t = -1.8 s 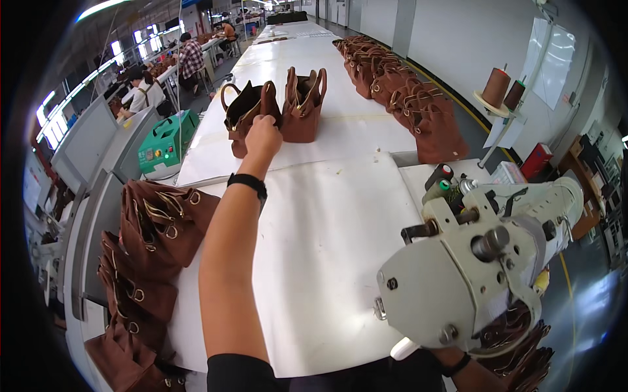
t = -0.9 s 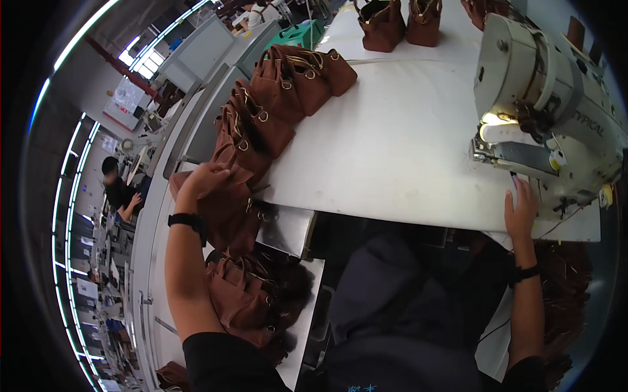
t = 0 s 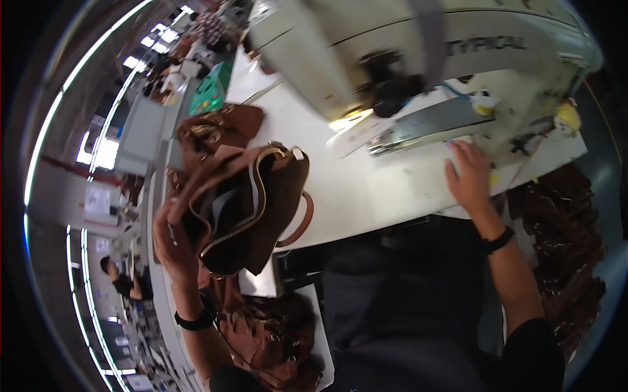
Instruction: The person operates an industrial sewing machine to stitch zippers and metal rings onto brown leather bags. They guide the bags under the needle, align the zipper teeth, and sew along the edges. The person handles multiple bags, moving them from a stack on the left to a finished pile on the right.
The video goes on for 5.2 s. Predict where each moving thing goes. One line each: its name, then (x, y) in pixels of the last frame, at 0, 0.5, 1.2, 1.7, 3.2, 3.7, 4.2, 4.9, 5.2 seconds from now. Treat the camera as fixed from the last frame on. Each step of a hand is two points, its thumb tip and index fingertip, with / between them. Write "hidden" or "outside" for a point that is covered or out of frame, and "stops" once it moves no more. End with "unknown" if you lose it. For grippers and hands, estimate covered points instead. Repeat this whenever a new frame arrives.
brown leather handbag with zipper: (245, 208) (299, 181) (299, 181) (291, 175) (296, 199) (303, 156) (324, 145) (307, 145) (306, 146)
left hand: (173, 217)/(170, 207) (267, 241)/(257, 229) (314, 245)/(318, 236) (296, 216)/(318, 204) (298, 179)/(313, 174) (302, 144)/(319, 149) (312, 82)/(319, 76) (327, 99)/(336, 90) (335, 107)/(339, 97)
right hand: (450, 163)/(452, 144) (454, 166)/(449, 147) (361, 211)/(357, 196) (315, 193)/(319, 207) (337, 226)/(341, 220) (366, 183)/(371, 188) (405, 145)/(403, 134) (373, 145)/(383, 113) (382, 139)/(390, 122)

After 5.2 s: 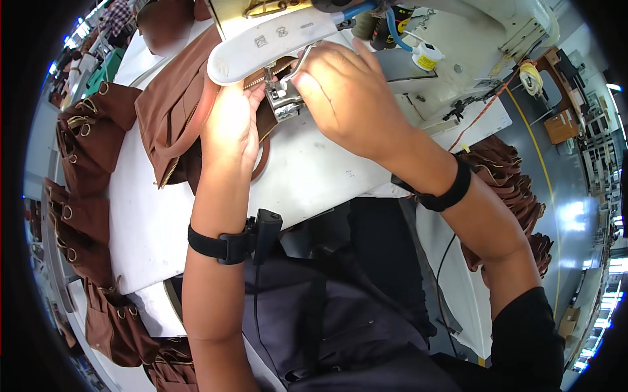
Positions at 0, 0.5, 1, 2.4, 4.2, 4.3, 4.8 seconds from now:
left hand: (233, 57)/(239, 51) (240, 64)/(240, 57) (244, 60)/(240, 53) (235, 69)/(234, 60) (252, 80)/(252, 66) (253, 77)/(253, 63) (243, 81)/(247, 69)
right hand: (296, 93)/(307, 74) (281, 73)/(282, 68) (280, 68)/(276, 71) (280, 72)/(287, 74) (282, 78)/(280, 69) (279, 64)/(277, 60) (279, 68)/(278, 71)

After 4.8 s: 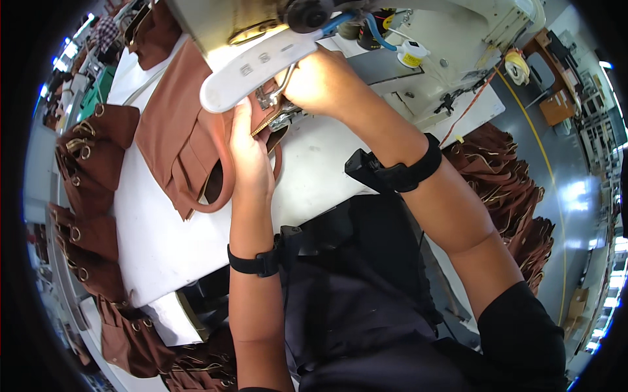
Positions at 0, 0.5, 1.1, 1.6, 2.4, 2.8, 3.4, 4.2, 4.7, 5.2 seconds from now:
brown leather handbag with zipper: (192, 132) (190, 133) (183, 131) (184, 131) (190, 119) (188, 115) (190, 117) (194, 131) (192, 115) (194, 123)
left hand: (236, 93)/(239, 80) (229, 94)/(223, 81) (237, 108)/(234, 94) (242, 114)/(225, 96) (285, 157)/(264, 157) (247, 133)/(237, 136) (250, 133)/(224, 111) (243, 152)/(267, 120) (253, 143)/(267, 110) (246, 143)/(268, 113)
right hand: (270, 77)/(269, 80) (272, 68)/(284, 70) (280, 75)/(287, 71) (287, 84)/(294, 73) (284, 78)/(287, 66) (284, 79)/(290, 69) (282, 79)/(288, 68) (367, 97)/(362, 62) outside outside

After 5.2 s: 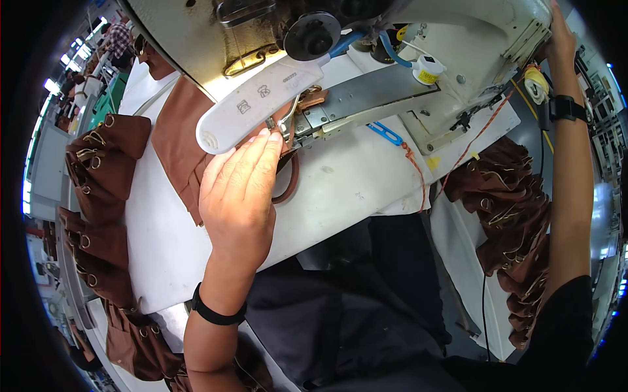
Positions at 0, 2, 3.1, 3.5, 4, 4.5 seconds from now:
brown leather handbag with zipper: (201, 147) (218, 151) (222, 154) (215, 146) (220, 144) (210, 154)
left hand: (255, 168)/(277, 137) (252, 165)/(274, 139) (249, 170)/(267, 138) (258, 169)/(271, 146) (269, 156)/(270, 144) (278, 164)/(285, 148)
right hand: (553, 2)/(545, 3) (571, 30)/(563, 26) (293, 153)/(277, 164) (297, 145)/(287, 152) (299, 134)/(283, 145) (291, 144)/(285, 166)

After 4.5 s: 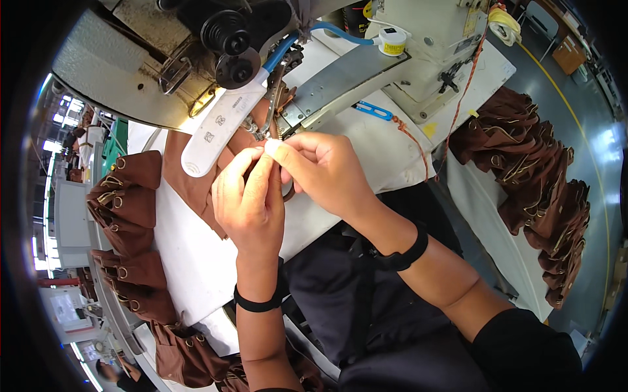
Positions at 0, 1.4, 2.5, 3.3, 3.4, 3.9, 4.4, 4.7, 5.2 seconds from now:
brown leather handbag with zipper: (211, 171) (198, 176) (200, 176) (200, 171) (198, 171) (196, 170) (196, 171) (199, 169) (209, 169)
left hand: (273, 165)/(273, 151) (262, 162)/(262, 150) (261, 159)/(261, 149) (258, 155)/(259, 148) (257, 155)/(259, 147) (256, 154)/(258, 146) (256, 154)/(257, 145) (253, 152)/(255, 144) (251, 151)/(255, 141)
right hand: (278, 146)/(279, 165) (277, 139)/(274, 159) (271, 120)/(272, 134) (271, 121)/(273, 131) (270, 119)/(273, 130) (270, 118)/(268, 127) (270, 118)/(269, 127) (265, 116)/(269, 133) (278, 117)/(277, 122)

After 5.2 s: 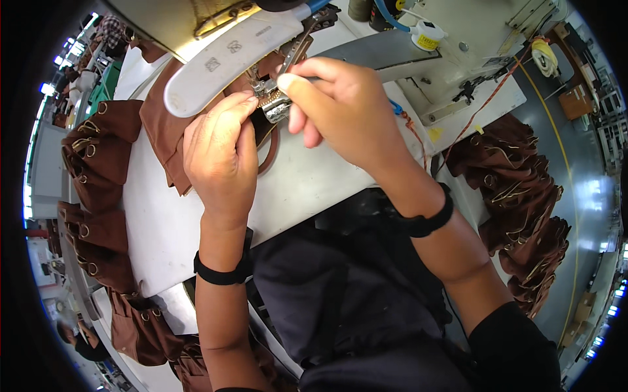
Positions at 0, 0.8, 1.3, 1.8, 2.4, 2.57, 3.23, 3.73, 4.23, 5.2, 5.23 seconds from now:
brown leather handbag with zipper: (191, 127) (177, 116) (178, 125) (180, 128) (178, 125) (178, 126) (176, 119) (169, 121) (197, 131) (265, 221) (264, 220)
left hand: (242, 116)/(251, 105) (240, 123)/(247, 110) (236, 123)/(246, 108) (239, 119)/(249, 105) (240, 119)/(249, 105) (238, 120)/(248, 104) (248, 130)/(252, 116) (237, 128)/(244, 112) (238, 83)/(250, 73) (243, 117)/(242, 119) (241, 120)/(238, 121)

